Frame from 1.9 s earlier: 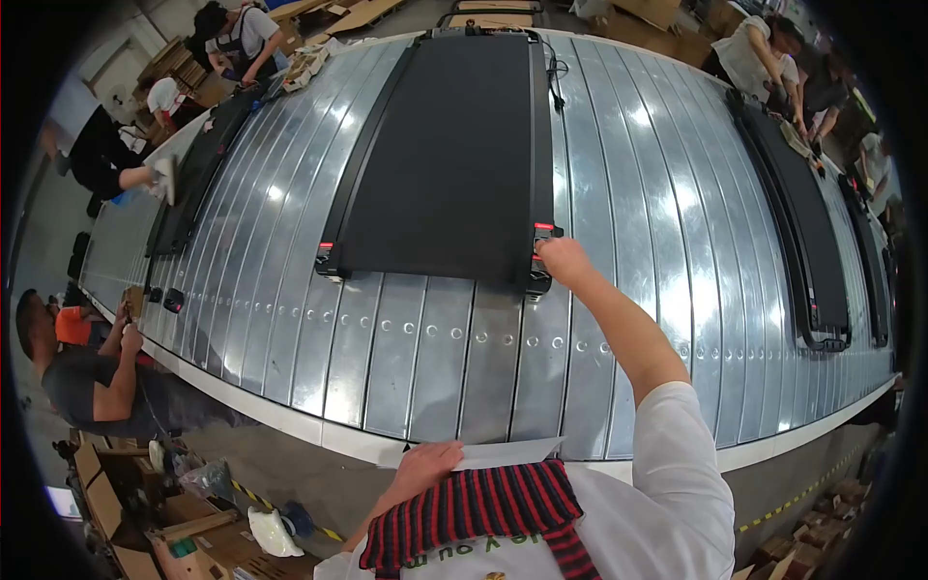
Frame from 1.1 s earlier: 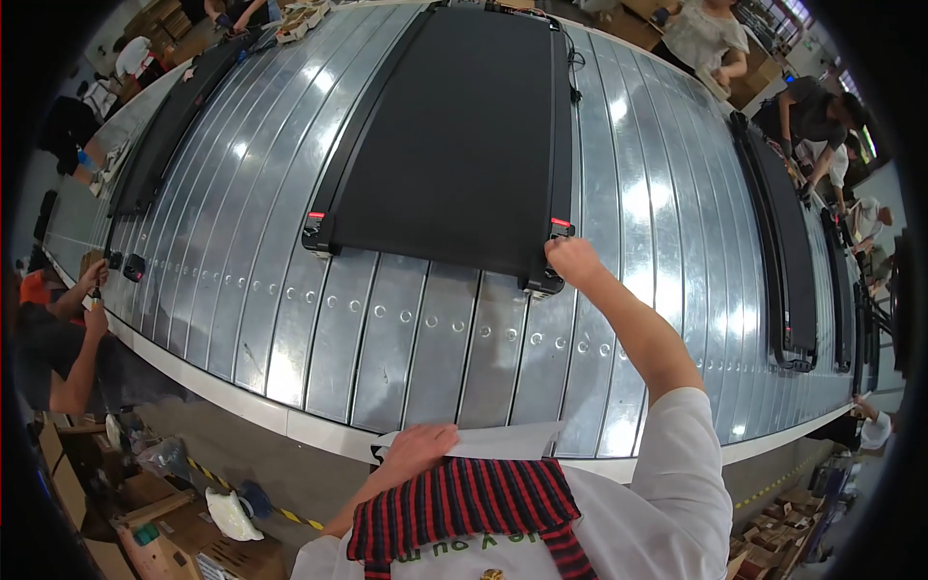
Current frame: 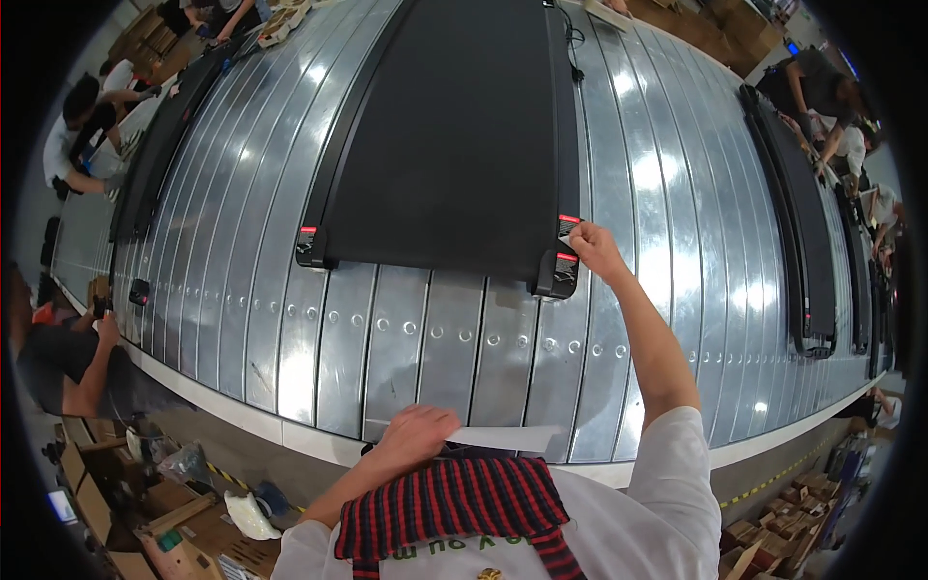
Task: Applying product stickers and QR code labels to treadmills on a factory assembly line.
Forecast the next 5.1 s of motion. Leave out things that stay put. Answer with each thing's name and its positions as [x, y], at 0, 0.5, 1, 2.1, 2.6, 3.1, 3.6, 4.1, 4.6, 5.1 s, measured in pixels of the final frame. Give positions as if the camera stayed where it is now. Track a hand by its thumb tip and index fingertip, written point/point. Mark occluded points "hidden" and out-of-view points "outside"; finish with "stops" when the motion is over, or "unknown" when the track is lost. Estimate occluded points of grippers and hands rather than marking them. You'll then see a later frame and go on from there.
red and black warning sticker: [568, 231] [564, 226] [585, 172] [333, 415] [523, 449] [681, 353] [591, 230] [577, 220] stops
bunch of white sticker sheets: [476, 438] [461, 407] [453, 395] stops
left hand: [447, 434]/[449, 427] [443, 389]/[439, 385] [471, 323]/[468, 306] [434, 361]/[441, 349] [511, 393]/[513, 380] [540, 321]/[530, 298] [536, 242]/[539, 234] [540, 238]/[543, 233] [541, 242]/[545, 238] [542, 244]/[545, 240]
right hand: [574, 239]/[575, 243] [577, 239]/[581, 241] [609, 193]/[610, 195] [474, 360]/[479, 358] [539, 384]/[539, 382] [633, 326]/[629, 327] [578, 239]/[578, 245] stops

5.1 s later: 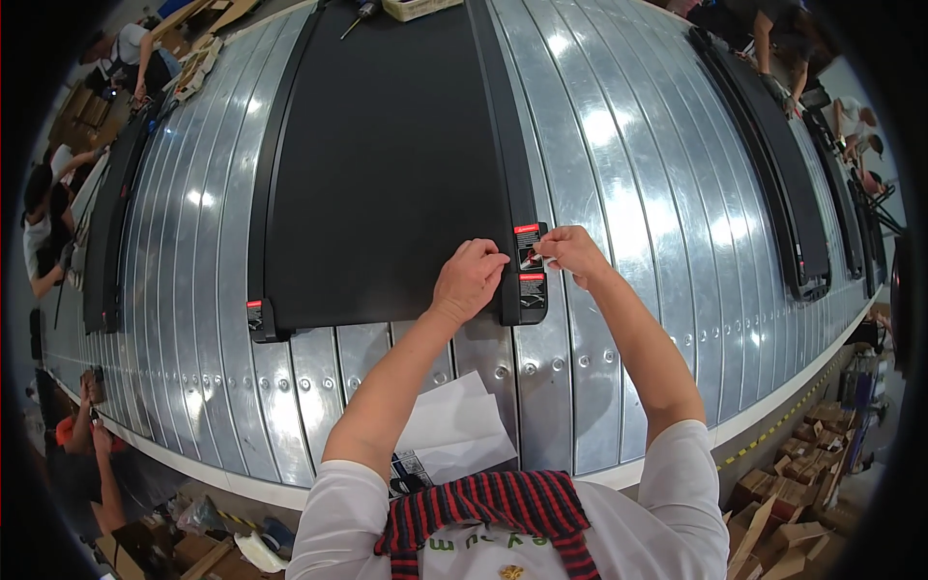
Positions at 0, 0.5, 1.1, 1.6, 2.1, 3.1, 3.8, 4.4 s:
red and black warning sticker: [528, 248] [527, 247] [525, 246] [530, 248] [530, 251] [508, 271] stops
bunch of white sticker sheets: [447, 435] [447, 435] [447, 435] [447, 435] [435, 432] [328, 434] [161, 426] [179, 445]
left hand: [501, 267]/[504, 262] [502, 274]/[516, 264] [504, 278]/[520, 268] [495, 280]/[504, 266] [423, 439]/[414, 402] [283, 449]/[285, 427] [184, 468]/[195, 455] [188, 461]/[198, 452]
right hand: [536, 247]/[538, 249] [539, 246]/[541, 250] [536, 249]/[543, 252] [526, 238]/[559, 234] [531, 248]/[555, 246] [363, 466]/[367, 442] [225, 475]/[212, 464] [207, 476]/[207, 467]

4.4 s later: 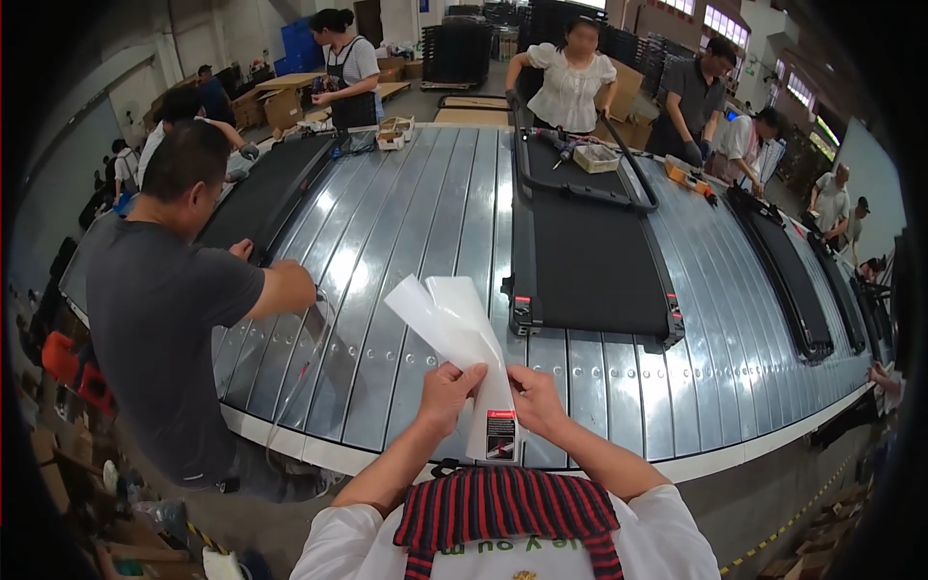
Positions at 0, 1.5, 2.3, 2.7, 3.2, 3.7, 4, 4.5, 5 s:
QR code sticker: hidden hidden [471, 378] [460, 376] [525, 353] [591, 326] [546, 334] [509, 364] [580, 329]
bunch of white sticker sheets: [467, 355] [491, 347] [493, 356] [487, 352] [481, 356] [461, 378] [454, 364] [435, 384] [471, 380]
left hand: [481, 367]/[483, 368] [485, 367]/[480, 362] [488, 374]/[483, 367] [475, 376]/[472, 365] [457, 372]/[456, 368] [423, 387]/[424, 380] [413, 370]/[422, 353] [414, 393]/[424, 381] [446, 379]/[455, 373]
right hand: [499, 384]/[498, 378] [483, 371]/[488, 366] [488, 376]/[488, 370] [474, 374]/[475, 368] [456, 386]/[457, 382] [544, 374]/[586, 341] [522, 394]/[545, 351] [494, 402]/[517, 372] [584, 341]/[585, 341]

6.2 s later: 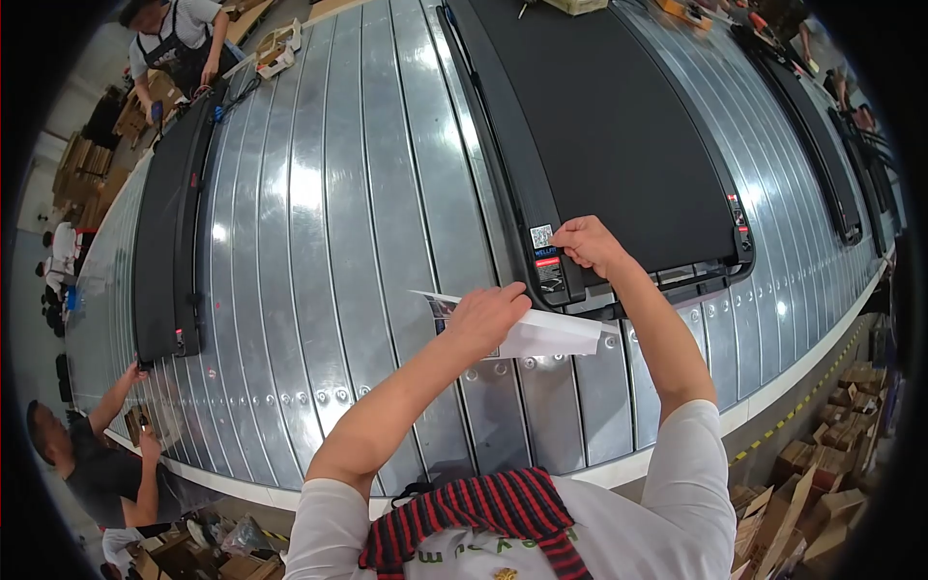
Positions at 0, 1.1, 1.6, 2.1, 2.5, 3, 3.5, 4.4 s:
QR code sticker: [542, 241] [543, 241] [541, 241] [540, 239] [539, 240] [541, 237] [542, 235] [546, 221]
bunch of white sticker sheets: [525, 329] [527, 324] [526, 323] [521, 323] [515, 325] [482, 439] [434, 472] [405, 540]
left hand: [507, 317]/[517, 309] [507, 295]/[519, 288] [514, 293]/[521, 286] [520, 291]/[520, 288] [516, 292]/[518, 288] [446, 427]/[460, 419] [392, 468]/[405, 461] [378, 550]/[386, 537]
right hand: [553, 240]/[559, 244] [551, 240]/[555, 245] [553, 241]/[556, 246] [554, 242]/[555, 243] [552, 243]/[555, 243] [555, 238]/[558, 237] [556, 239]/[558, 238] [557, 229]/[558, 225]

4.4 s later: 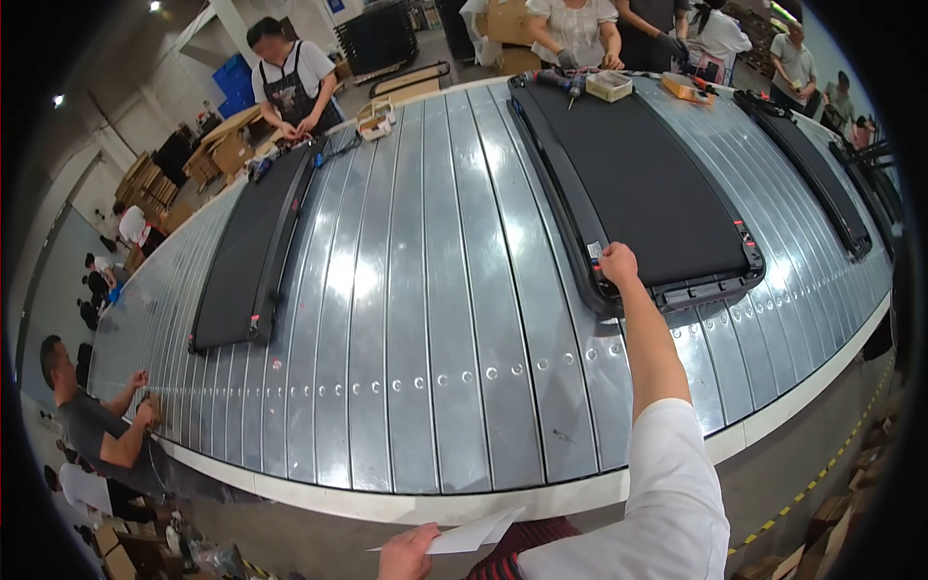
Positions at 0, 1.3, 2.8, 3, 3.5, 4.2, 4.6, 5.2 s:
bunch of white sticker sheets: [457, 536] [552, 296] [548, 298] [547, 300] [581, 319] [579, 325] stops
left hand: [422, 548]/[436, 530] [562, 276]/[565, 276] [558, 280]/[559, 284] [559, 281]/[560, 285] [575, 299]/[575, 301] [576, 302]/[579, 303] [567, 306]/[568, 305] [564, 300]/[566, 302]

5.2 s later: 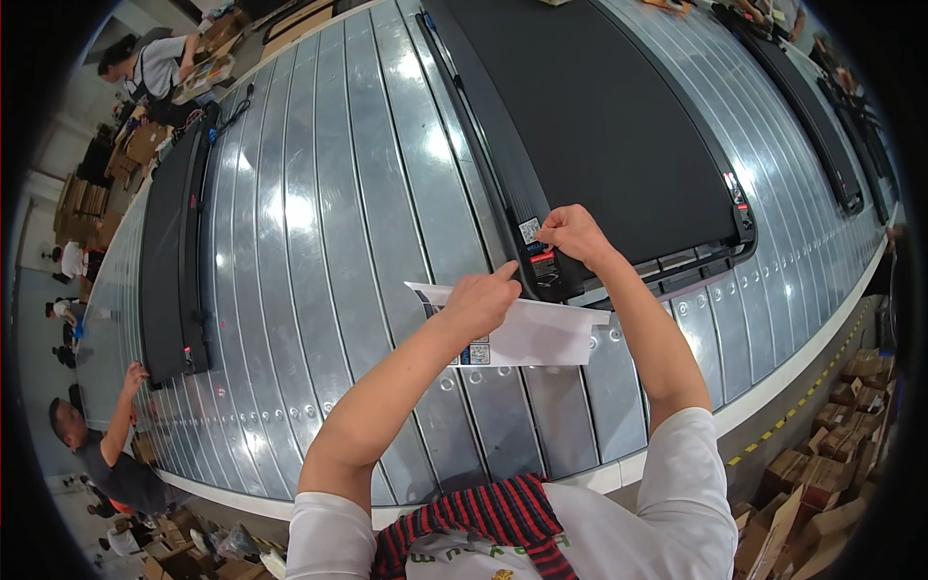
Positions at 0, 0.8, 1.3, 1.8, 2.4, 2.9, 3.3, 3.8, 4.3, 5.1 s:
bunch of white sticker sheets: [515, 329] [511, 329] [514, 328] [505, 326] [502, 323] [461, 409] [413, 506] [453, 569] [486, 542] [278, 563]
left hand: [499, 300]/[502, 300] [499, 301]/[501, 299] [499, 295]/[506, 295] [500, 294]/[506, 294] [502, 293]/[505, 294] [441, 399]/[445, 395] [385, 518]/[391, 513] outside/[424, 579] [459, 563]/[456, 552] outside/[283, 576]
right hand: [542, 236]/[546, 237] [543, 234]/[548, 235] [546, 235]/[548, 236] [548, 237]/[551, 236] [546, 236]/[551, 236] [549, 230]/[556, 225] [540, 262]/[534, 249] [528, 253]/[525, 238] [526, 237]/[524, 210] [317, 550]/[316, 535]

